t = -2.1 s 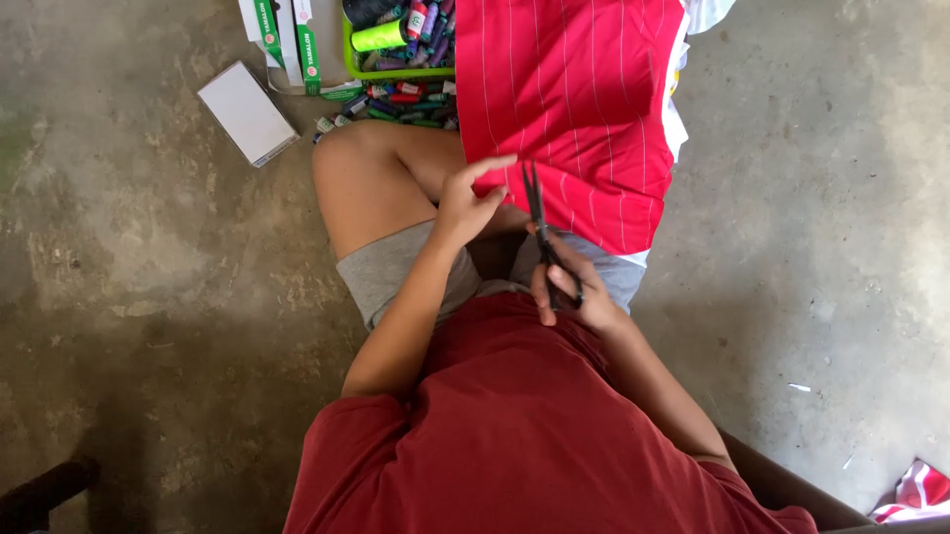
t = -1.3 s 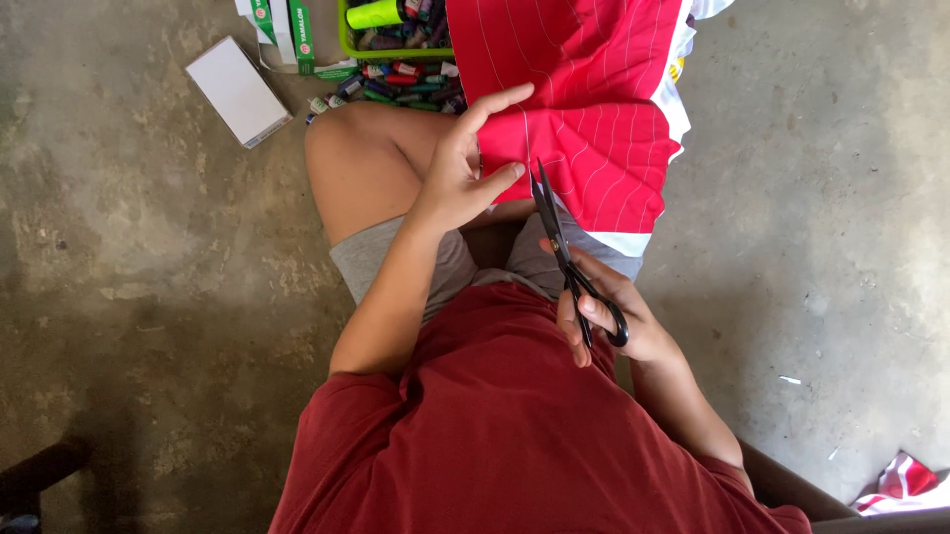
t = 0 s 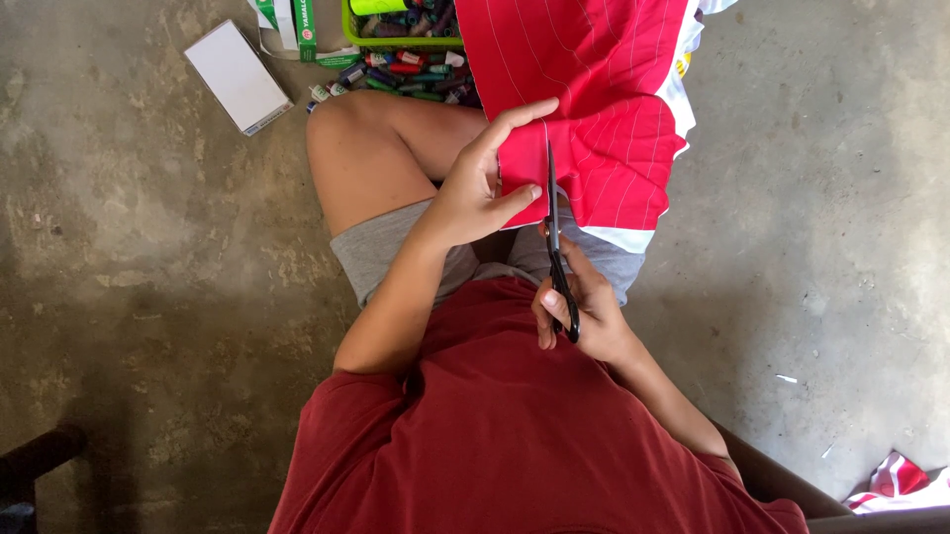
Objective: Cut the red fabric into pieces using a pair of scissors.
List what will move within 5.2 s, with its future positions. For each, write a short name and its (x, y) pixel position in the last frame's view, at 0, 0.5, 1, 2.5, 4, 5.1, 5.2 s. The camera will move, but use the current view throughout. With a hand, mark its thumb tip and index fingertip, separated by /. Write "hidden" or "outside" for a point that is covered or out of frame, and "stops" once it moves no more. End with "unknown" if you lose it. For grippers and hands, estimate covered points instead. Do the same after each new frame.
red pinstriped fabric: (582, 77) (580, 77) (578, 75) (569, 85) (581, 53) (580, 64) (580, 64)
black-handled scissors: (555, 240) (554, 239) (550, 239) (657, 184) (660, 189) (569, 151) (567, 145)
left hand: (539, 185)/(552, 105) (537, 188)/(549, 109) (533, 191)/(550, 110) (478, 168)/(487, 167) (533, 203)/(530, 191) (621, 330)/(594, 291) (646, 324)/(600, 280)
right hand: (545, 294)/(540, 230) (542, 294)/(537, 231) (538, 293)/(536, 230) (614, 205)/(664, 183) (622, 198)/(660, 171) (535, 192)/(553, 161) (535, 185)/(553, 157)

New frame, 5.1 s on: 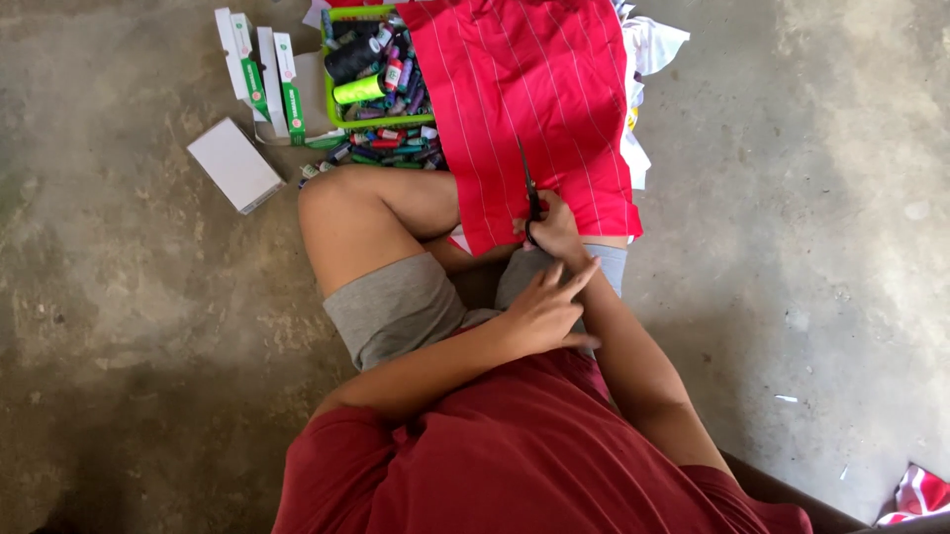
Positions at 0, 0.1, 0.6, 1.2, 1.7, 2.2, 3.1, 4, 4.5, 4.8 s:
black-handled scissors: (531, 190) (530, 185) (522, 191) (496, 245) (536, 217) (537, 210) (591, 197) (579, 196) (516, 248) (515, 254)
left hand: (597, 344)/(568, 312) (616, 334)/(571, 300) (612, 251)/(609, 257) (455, 231)/(469, 219) (486, 213)/(465, 239) (488, 212)/(477, 206) (491, 232)/(468, 219) (481, 213)/(458, 182) (482, 213)/(484, 199) (478, 214)/(469, 182)
right hand: (505, 228)/(519, 200) (505, 222)/(519, 197) (516, 222)/(531, 196) (499, 285)/(498, 262) (517, 250)/(534, 222) (526, 239)/(536, 214) (579, 238)/(598, 190) (574, 236)/(591, 203) (531, 273)/(515, 256) (531, 278)/(511, 260)

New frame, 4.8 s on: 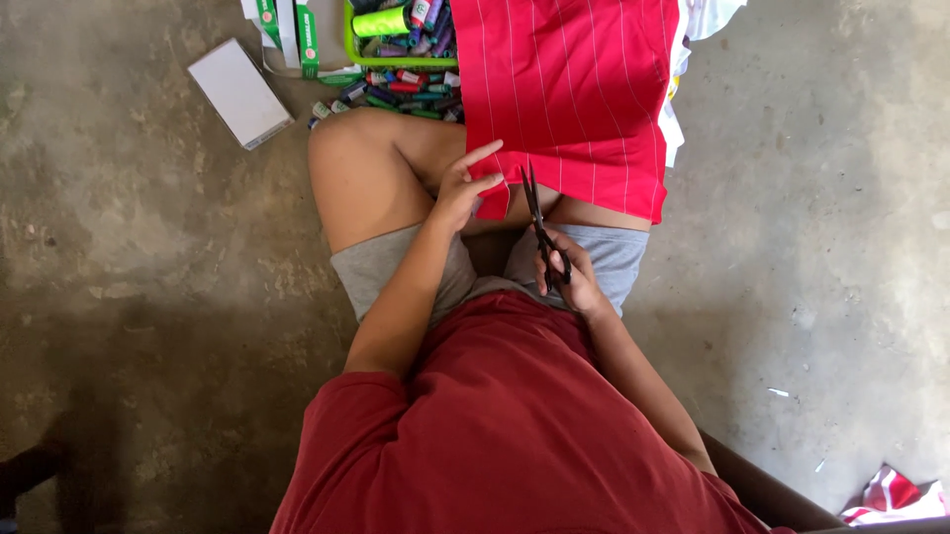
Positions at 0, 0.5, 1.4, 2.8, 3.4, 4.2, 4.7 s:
left hand: (503, 177)/(497, 140) (495, 168)/(494, 137) (492, 168)/(495, 133) (508, 192)/(490, 119) (506, 204)/(502, 130) stops
right hand: (553, 252)/(533, 230) (534, 265)/(521, 245) (534, 260)/(520, 242) (534, 258)/(520, 236) (534, 256)/(519, 232) (529, 257)/(517, 228) (527, 257)/(517, 229)

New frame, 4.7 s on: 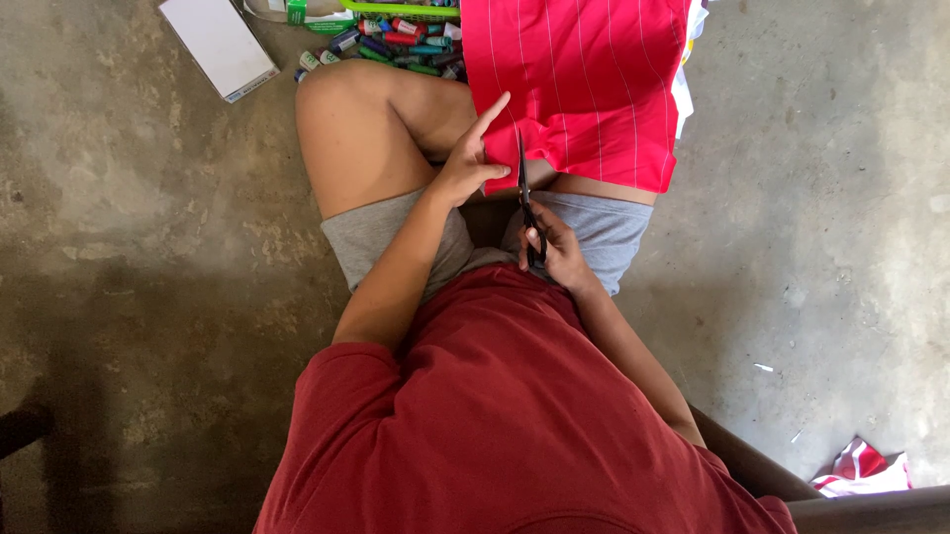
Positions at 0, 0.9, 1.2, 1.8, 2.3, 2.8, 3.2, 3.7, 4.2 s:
left hand: (511, 172)/(509, 94) (511, 174)/(511, 95) (510, 175)/(511, 94) (512, 177)/(513, 98) (512, 178)/(513, 99) (511, 177)/(514, 97) (510, 177)/(513, 96) (512, 168)/(516, 104) (520, 177)/(524, 106)

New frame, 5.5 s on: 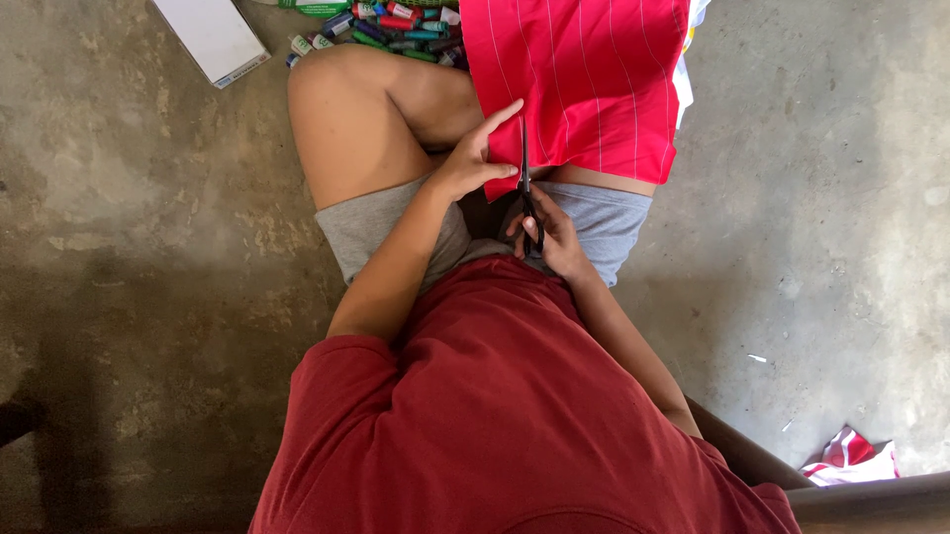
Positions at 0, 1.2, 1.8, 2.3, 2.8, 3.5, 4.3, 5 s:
left hand: (519, 173)/(526, 99) (518, 173)/(526, 99) (510, 145)/(519, 107) (511, 163)/(525, 109) (511, 152)/(520, 114) (511, 155)/(518, 118) (512, 153)/(519, 118) (516, 157)/(529, 108)

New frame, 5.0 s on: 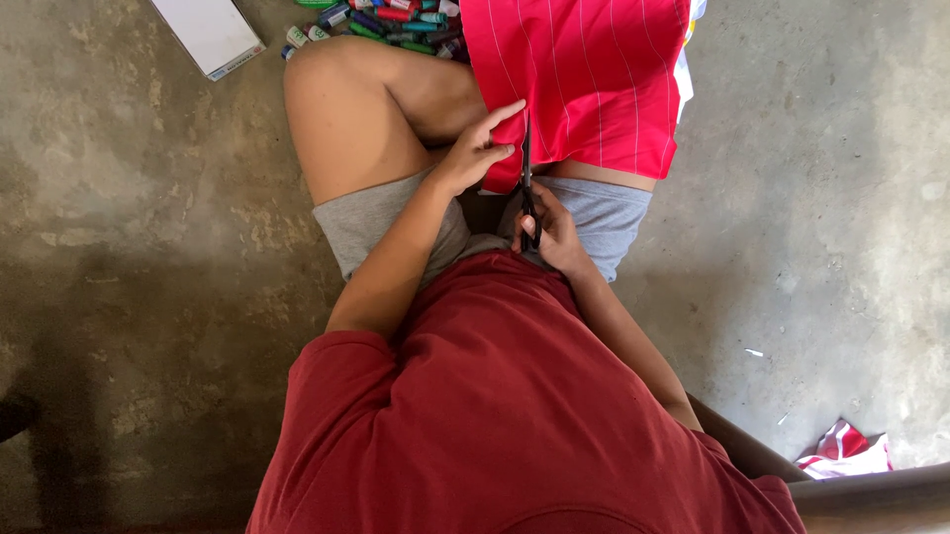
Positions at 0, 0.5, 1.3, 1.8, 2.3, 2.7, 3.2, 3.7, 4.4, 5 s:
red pinstriped fabric: (577, 40) (578, 42) (576, 42) (576, 44) (576, 45) (575, 43) (569, 46) (584, 25) (626, 54) (632, 82)
black-handled scissors: (527, 174) (527, 173) (525, 174) (525, 174) (525, 175) (522, 174) (571, 220) (686, 150) (785, 175) (861, 211)
left hand: (514, 149)/(528, 99) (511, 151)/(522, 103) (510, 149)/(521, 106) (509, 148)/(521, 105) (512, 147)/(522, 105) (510, 147)/(521, 107) (495, 133)/(506, 111) (509, 151)/(517, 141) (533, 220)/(550, 209) (572, 229)/(608, 190)
right hand: (523, 215)/(519, 180) (520, 217)/(520, 178) (521, 218)/(521, 182) (517, 219)/(519, 181) (513, 219)/(521, 181) (513, 218)/(520, 183) (585, 240)/(564, 195) (650, 178)/(696, 156) (741, 213)/(786, 182) (811, 239)/(866, 210)

